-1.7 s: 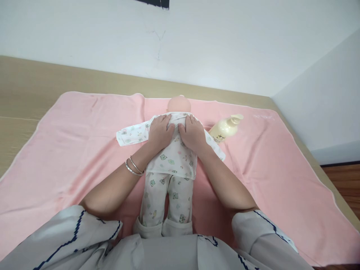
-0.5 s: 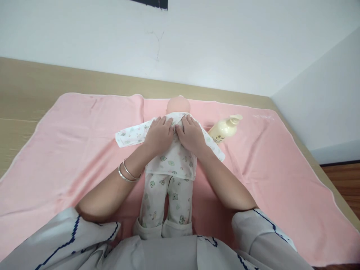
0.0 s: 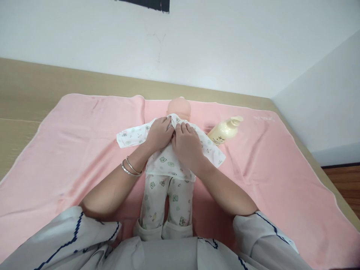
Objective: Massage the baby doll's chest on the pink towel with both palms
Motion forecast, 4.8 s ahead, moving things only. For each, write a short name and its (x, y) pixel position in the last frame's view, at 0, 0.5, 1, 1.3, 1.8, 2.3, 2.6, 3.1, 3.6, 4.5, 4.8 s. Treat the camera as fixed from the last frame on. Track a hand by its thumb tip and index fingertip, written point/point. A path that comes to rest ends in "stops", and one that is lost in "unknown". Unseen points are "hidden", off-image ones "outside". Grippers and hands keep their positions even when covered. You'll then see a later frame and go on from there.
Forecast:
left hand: (170, 125)/(174, 126) (169, 124)/(169, 118) (170, 124)/(171, 117) (171, 125)/(171, 118) (171, 127)/(175, 121) (169, 124)/(171, 120) (169, 125)/(173, 123) (173, 127)/(175, 120) (171, 125)/(172, 116) (171, 124)/(174, 125) (171, 125)/(173, 126)
right hand: (174, 133)/(177, 122) (177, 127)/(182, 118) (177, 126)/(185, 116) (178, 126)/(184, 117) (178, 126)/(182, 117) (175, 130)/(178, 121) (176, 128)/(180, 118) (178, 125)/(185, 115) stops

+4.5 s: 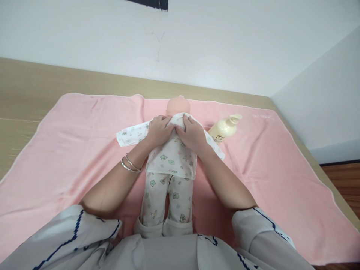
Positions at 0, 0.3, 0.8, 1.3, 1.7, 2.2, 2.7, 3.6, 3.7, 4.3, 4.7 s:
left hand: (171, 123)/(173, 123) (170, 124)/(172, 125) (171, 126)/(172, 122) (170, 123)/(170, 117) (172, 126)/(175, 121) (169, 121)/(167, 116) (172, 126)/(175, 122) (171, 123)/(170, 118) (171, 123)/(170, 118) (171, 123)/(170, 118) (173, 129)/(172, 120)

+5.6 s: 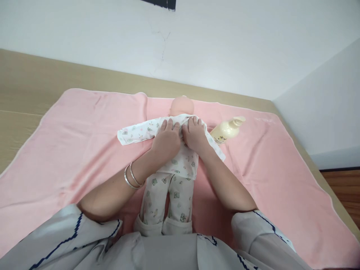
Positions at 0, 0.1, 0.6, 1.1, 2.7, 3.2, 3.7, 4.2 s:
left hand: (176, 133)/(180, 127) (175, 131)/(180, 126) (169, 121)/(173, 122) (175, 127)/(176, 120) (172, 123)/(174, 117) (168, 121)/(173, 116) stops
right hand: (184, 124)/(187, 117) (183, 126)/(190, 117) (173, 137)/(177, 123) (182, 125)/(188, 115) (182, 126)/(183, 116) (190, 122)/(186, 109) (182, 126)/(177, 113) (173, 133)/(170, 119)

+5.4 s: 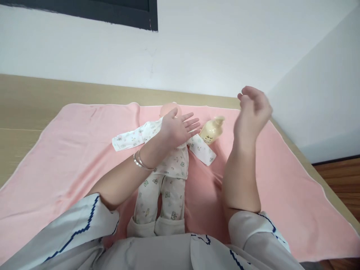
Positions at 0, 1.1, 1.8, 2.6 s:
left hand: (181, 108)/(194, 111) (162, 113)/(179, 114) (163, 120)/(178, 116) (172, 132)/(177, 104)
right hand: (255, 96)/(246, 85) (205, 107)/(203, 123) (188, 109)/(188, 93) (147, 193)/(144, 106)

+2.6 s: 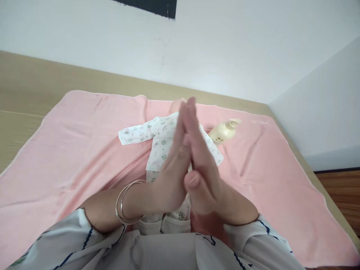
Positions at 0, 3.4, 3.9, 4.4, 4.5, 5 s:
left hand: (204, 136)/(205, 103) (217, 165)/(248, 130) (144, 107)/(175, 99) (217, 155)/(240, 149) (205, 141)/(227, 139) (166, 122)/(172, 119)

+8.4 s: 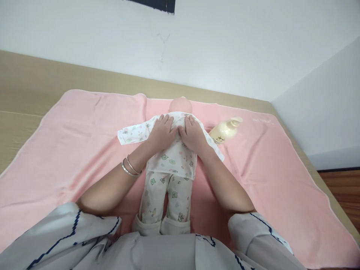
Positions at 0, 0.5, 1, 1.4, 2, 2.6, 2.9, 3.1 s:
left hand: (174, 126)/(173, 119) (171, 125)/(173, 130) (174, 130)/(178, 127) (170, 123)/(174, 126) (170, 121)/(173, 118) (174, 129)/(178, 124) (172, 123)/(174, 121) (172, 123)/(173, 123)
right hand: (180, 125)/(185, 116) (176, 132)/(180, 124) (181, 125)/(186, 117) (178, 131)/(182, 122) (178, 127)/(184, 116) (180, 125)/(183, 119) (177, 130)/(179, 122) (178, 129)/(177, 121)

